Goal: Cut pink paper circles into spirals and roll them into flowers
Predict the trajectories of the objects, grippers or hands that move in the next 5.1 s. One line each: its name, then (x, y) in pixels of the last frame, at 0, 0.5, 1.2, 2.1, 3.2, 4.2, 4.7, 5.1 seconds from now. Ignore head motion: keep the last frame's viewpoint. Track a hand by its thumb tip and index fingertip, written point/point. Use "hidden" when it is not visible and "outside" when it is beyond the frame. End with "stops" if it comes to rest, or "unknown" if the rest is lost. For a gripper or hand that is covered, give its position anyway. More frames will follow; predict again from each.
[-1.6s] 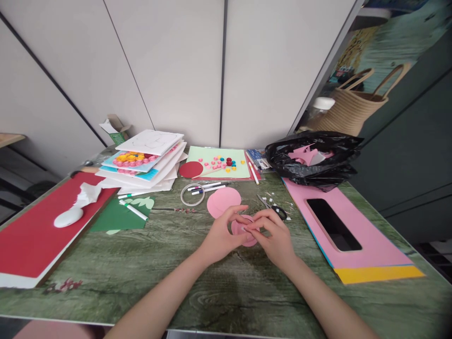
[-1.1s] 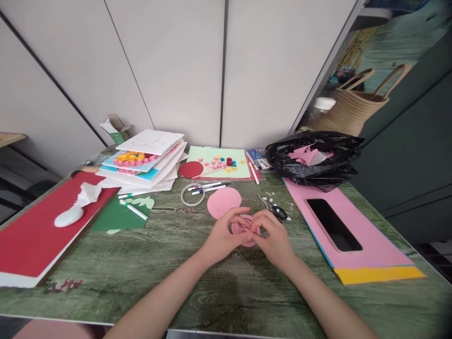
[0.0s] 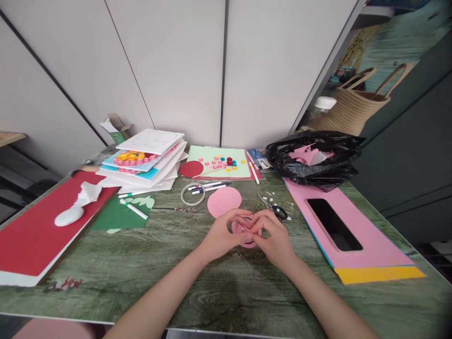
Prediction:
left hand: (255, 238)/(252, 214) (248, 228)/(246, 210) (252, 234)/(249, 211) (249, 230)/(245, 208) (249, 229)/(247, 210) (254, 240)/(253, 217) (249, 230)/(246, 207) (255, 239)/(250, 211)
right hand: (250, 230)/(253, 235) (250, 227)/(244, 225) (251, 228)/(250, 232) (250, 229)/(238, 223) (249, 231)/(243, 226) (248, 232)/(252, 237) (249, 229)/(238, 223) (250, 228)/(247, 231)

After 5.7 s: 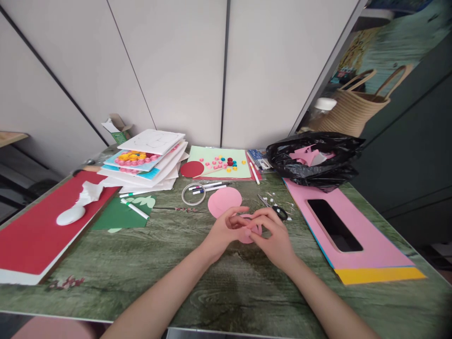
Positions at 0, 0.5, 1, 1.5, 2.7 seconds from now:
right hand: (249, 229)/(248, 228) (250, 228)/(239, 222) (247, 230)/(252, 235) (251, 228)/(240, 220) (250, 228)/(240, 222)

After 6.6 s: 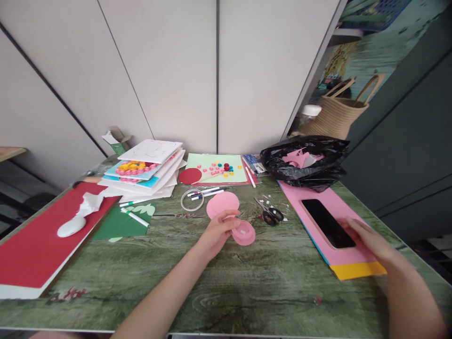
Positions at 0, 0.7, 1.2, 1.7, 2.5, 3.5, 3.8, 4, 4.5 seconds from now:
left hand: (240, 222)/(239, 214) (239, 222)/(239, 212) (232, 215)/(233, 207) (240, 223)/(240, 212) stops

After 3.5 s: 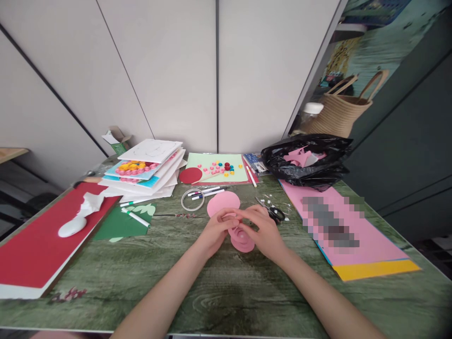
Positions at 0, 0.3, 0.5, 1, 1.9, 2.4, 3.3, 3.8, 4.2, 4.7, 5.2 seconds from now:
pink paper spiral: (242, 237) (242, 237) (242, 237) (241, 238) (241, 239) (241, 239) (241, 239) (242, 239) (242, 242) (230, 250) (236, 233)
left hand: (238, 222)/(239, 212) (239, 222)/(241, 213) (241, 225)/(243, 214) (240, 223)/(240, 213) (243, 226)/(242, 215) (240, 223)/(241, 215) (241, 227)/(241, 216) (244, 230)/(244, 218) (246, 231)/(242, 222) (241, 224)/(240, 214) (245, 229)/(243, 219)

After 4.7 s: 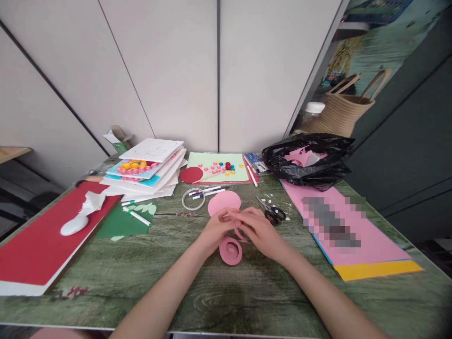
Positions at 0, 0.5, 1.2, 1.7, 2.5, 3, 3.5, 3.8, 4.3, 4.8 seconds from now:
pink paper spiral: (231, 249) (237, 233) (233, 232) (236, 233) (235, 232) stops

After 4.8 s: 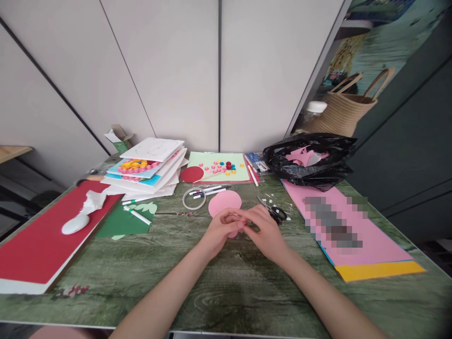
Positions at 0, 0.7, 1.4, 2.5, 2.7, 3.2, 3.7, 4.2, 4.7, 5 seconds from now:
pink paper spiral: (234, 231) (234, 228) (234, 229) (239, 230) (237, 231) (245, 231) (239, 231) stops

